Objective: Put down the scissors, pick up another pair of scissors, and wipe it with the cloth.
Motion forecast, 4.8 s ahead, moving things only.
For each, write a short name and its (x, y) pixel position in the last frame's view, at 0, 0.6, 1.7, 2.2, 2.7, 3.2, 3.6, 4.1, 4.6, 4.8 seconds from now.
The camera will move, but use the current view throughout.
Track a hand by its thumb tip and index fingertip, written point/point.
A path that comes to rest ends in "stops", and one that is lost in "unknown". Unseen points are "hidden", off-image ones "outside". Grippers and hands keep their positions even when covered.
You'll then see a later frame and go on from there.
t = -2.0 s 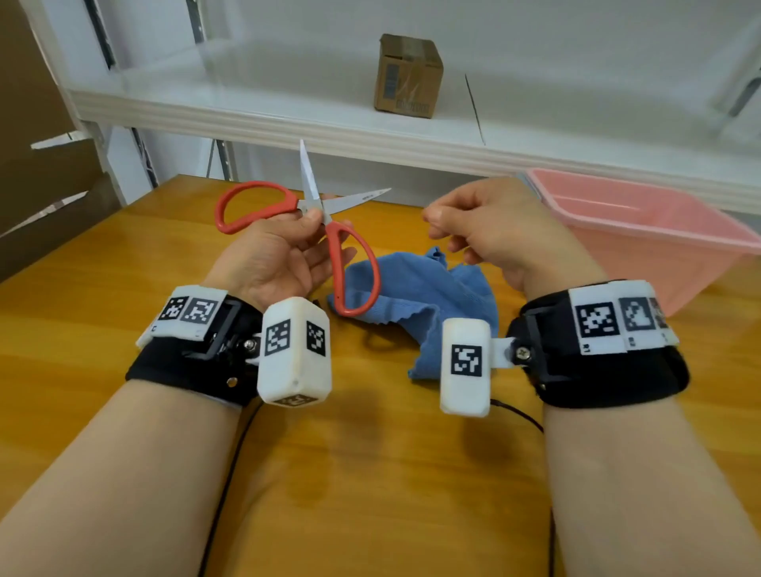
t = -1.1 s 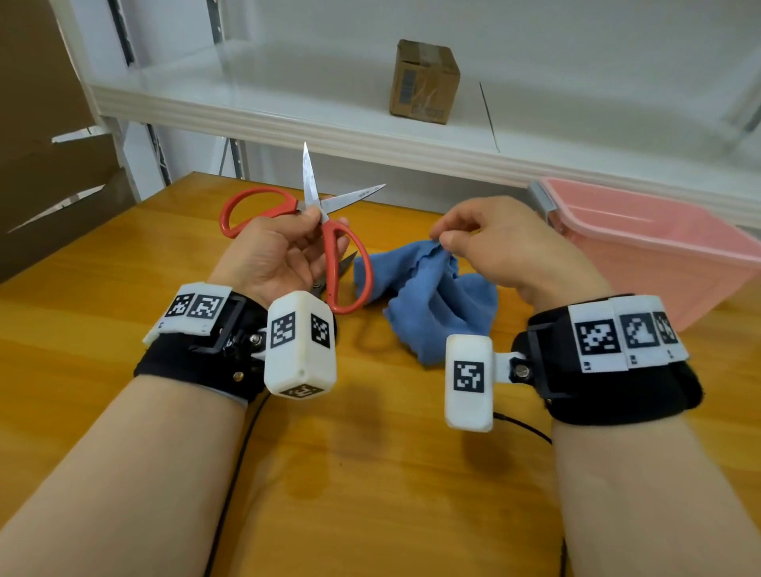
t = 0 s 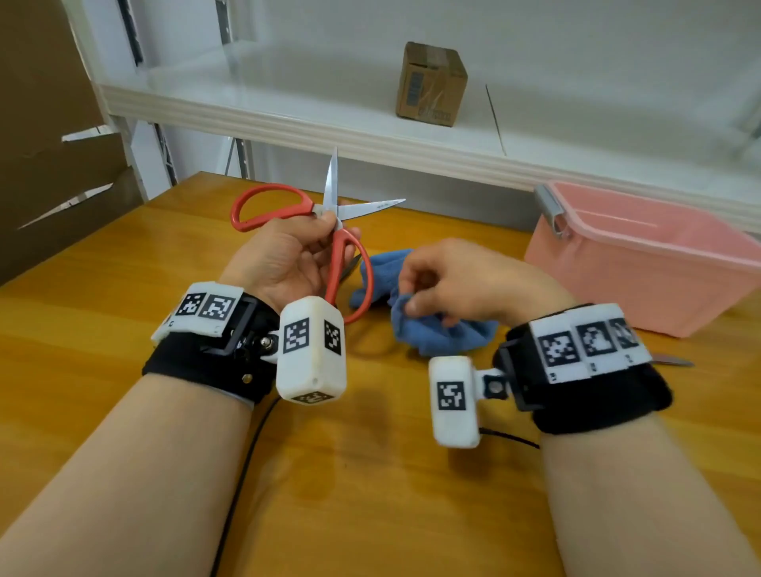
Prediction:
red-handled scissors: (331, 214) (371, 243) (385, 245) (385, 247) (381, 237) (385, 246) (377, 239) (383, 241) stops
blue cloth: (422, 315) (445, 262) (435, 299) (436, 302) (435, 302) (435, 308) (438, 298) (435, 302) (428, 307) (424, 308)
left hand: (340, 213)/(342, 215) (380, 246)/(381, 247) (387, 247)/(401, 244) (385, 248)/(398, 243) (382, 242)/(393, 234) (385, 247)/(398, 243) (377, 241)/(387, 240) (385, 243)/(393, 242) stops
right hand: (403, 309)/(403, 301) (466, 210)/(465, 201) (395, 240)/(428, 243) (411, 258)/(430, 241) (377, 231)/(401, 259) (397, 245)/(394, 257) (401, 236)/(404, 238) (388, 244)/(401, 240) (387, 245)/(396, 238) (399, 239)/(410, 231)

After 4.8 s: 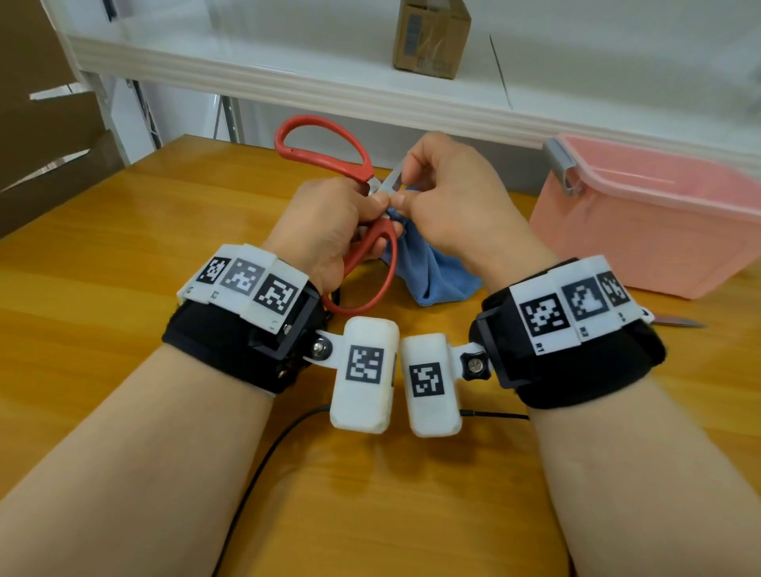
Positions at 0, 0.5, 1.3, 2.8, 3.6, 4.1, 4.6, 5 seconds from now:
red-handled scissors: (380, 195) (381, 186) (386, 189) (377, 188) (364, 179) (351, 171) (354, 172) (377, 182)
blue cloth: (426, 262) (429, 251) (430, 258) (428, 258) (426, 249) (450, 205) (424, 235) (427, 247)
left hand: (382, 199)/(389, 199) (380, 191)/(390, 187) (387, 194)/(398, 194) (376, 197)/(386, 191) (366, 185)/(372, 181) (353, 175)/(356, 171) (360, 180)/(361, 176) (388, 194)/(396, 188)
right hand: (397, 194)/(408, 183) (402, 171)/(418, 167) (413, 187)/(429, 173) (403, 192)/(407, 175) (393, 187)/(403, 178) (481, 111)/(465, 95) (394, 151)/(390, 145) (401, 166)/(393, 154)

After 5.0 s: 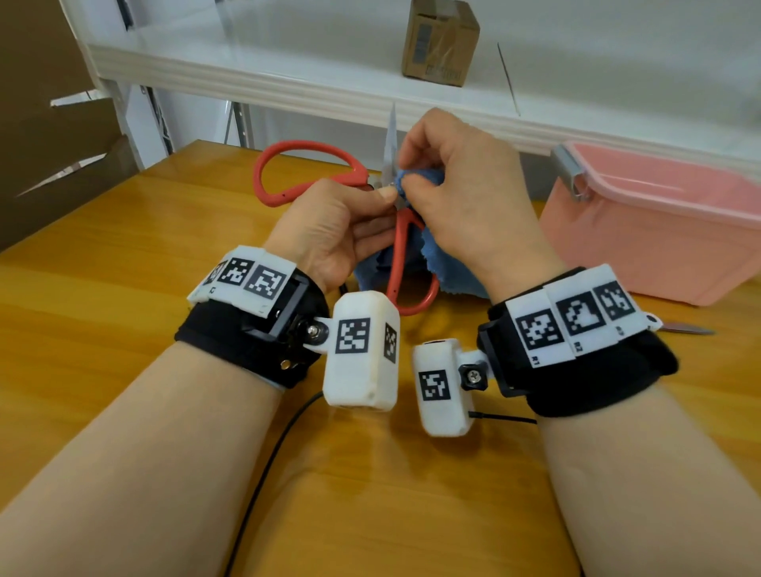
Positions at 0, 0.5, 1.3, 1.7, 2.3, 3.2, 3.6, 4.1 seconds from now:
red-handled scissors: (388, 188) (393, 189) (373, 172) (374, 171) (384, 183) (390, 193) (391, 191) (368, 176)
blue cloth: (436, 252) (447, 252) (460, 217) (445, 251) (444, 257) (445, 267) (448, 263) (474, 220)
left hand: (398, 200)/(407, 194) (399, 201)/(405, 196) (380, 179)/(382, 177) (382, 179)/(390, 175) (393, 196)/(401, 191) (400, 207)/(410, 200) (400, 205)/(410, 199) (382, 185)/(382, 185)
right hand: (411, 173)/(403, 161) (443, 170)/(446, 161) (468, 129)/(466, 113) (406, 151)/(394, 147) (414, 168)/(399, 165) (422, 176)/(404, 175) (423, 179)/(413, 184) (482, 146)/(477, 124)

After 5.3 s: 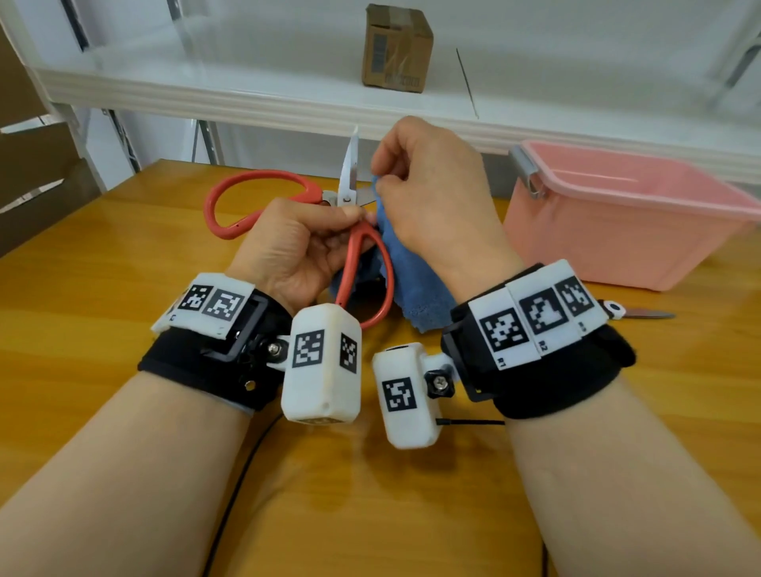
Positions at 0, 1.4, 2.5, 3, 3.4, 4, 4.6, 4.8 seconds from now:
red-handled scissors: (346, 201) (348, 206) (323, 193) (314, 191) (323, 187) (342, 196) (339, 196) (335, 196)
blue cloth: (408, 271) (411, 272) (411, 230) (406, 236) (404, 247) (406, 273) (406, 270) (410, 262)
left hand: (359, 217)/(369, 213) (360, 222)/(358, 214) (338, 197)/(338, 193) (329, 192)/(331, 192) (341, 198)/(342, 196) (359, 219)/(369, 212) (357, 222)/(364, 214) (351, 220)/(358, 216)
right hand: (398, 177)/(376, 165) (418, 180)/(400, 172) (428, 120)/(423, 121) (408, 134)/(409, 126) (379, 146)/(383, 126) (382, 165)/(375, 170) (394, 163)/(384, 165) (404, 161)/(395, 165)

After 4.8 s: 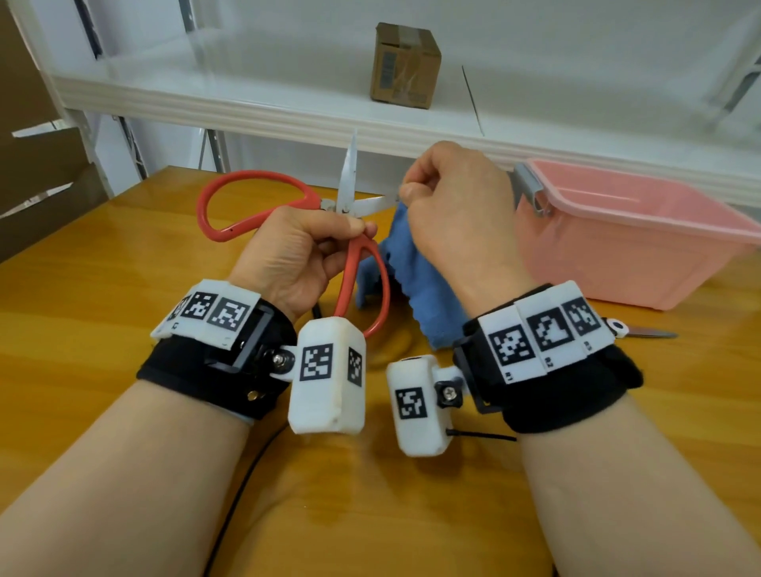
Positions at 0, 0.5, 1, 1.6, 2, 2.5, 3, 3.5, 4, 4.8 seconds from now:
red-handled scissors: (345, 209) (337, 208) (331, 205) (343, 205) (354, 215) (354, 219) (343, 213) (345, 210) (353, 218) (351, 231)
blue cloth: (416, 276) (445, 256) (436, 256) (413, 276) (410, 300) (423, 276) (445, 265) (431, 268) (423, 272) (462, 222)
left hand: (360, 233)/(367, 229) (356, 222)/(352, 214) (349, 220)/(348, 214) (360, 220)/(367, 217) (370, 232)/(378, 220) (370, 237)/(372, 232) (360, 229)/(363, 224) (362, 228)/(364, 223) (366, 235)/(371, 230) (368, 234)/(369, 236)
right hand: (414, 177)/(404, 180) (439, 161)/(440, 161) (430, 156)/(432, 156) (383, 170)/(381, 173) (377, 200)/(369, 201) (426, 187)/(414, 188) (453, 170)/(446, 171) (424, 175)/(409, 177) (434, 183)/(412, 183) (508, 147)/(486, 115)

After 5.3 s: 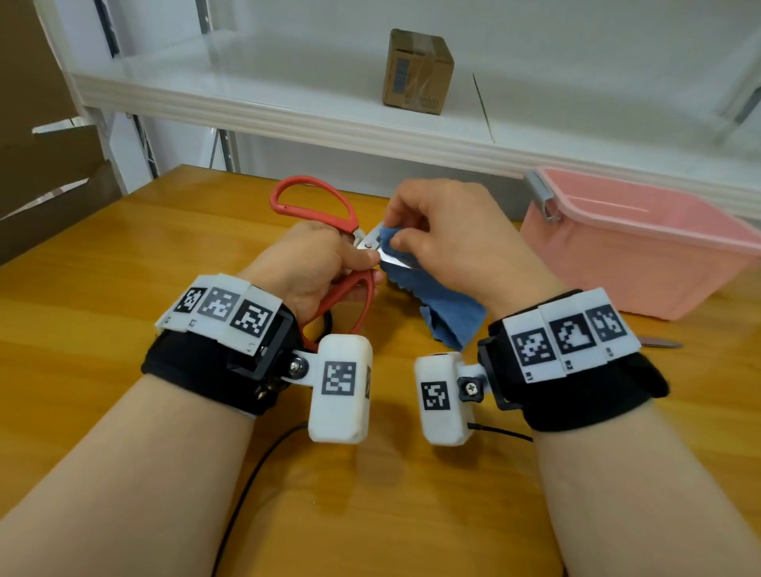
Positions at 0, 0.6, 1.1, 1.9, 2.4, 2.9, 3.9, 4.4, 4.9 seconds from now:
red-handled scissors: (365, 244) (367, 245) (369, 241) (373, 241) (366, 227) (366, 245) (355, 235) (359, 227) (359, 238)
blue cloth: (433, 293) (432, 302) (430, 305) (431, 306) (427, 272) (425, 308) (418, 302) (429, 272) (422, 306)
left hand: (377, 260)/(375, 254) (383, 265)/(383, 256) (385, 262)/(387, 250) (385, 263)/(386, 250) (378, 244)/(383, 234) (383, 264)/(386, 247) (372, 255)/(369, 242) (372, 243)/(370, 236) (379, 257)/(383, 238)
right hand: (393, 233)/(386, 224) (381, 229)/(374, 233) (386, 216)/(383, 222) (391, 210)/(382, 213) (401, 193)/(396, 188) (381, 227)/(370, 230) (379, 223)/(360, 228) (423, 190)/(403, 186) (380, 228)/(362, 231)

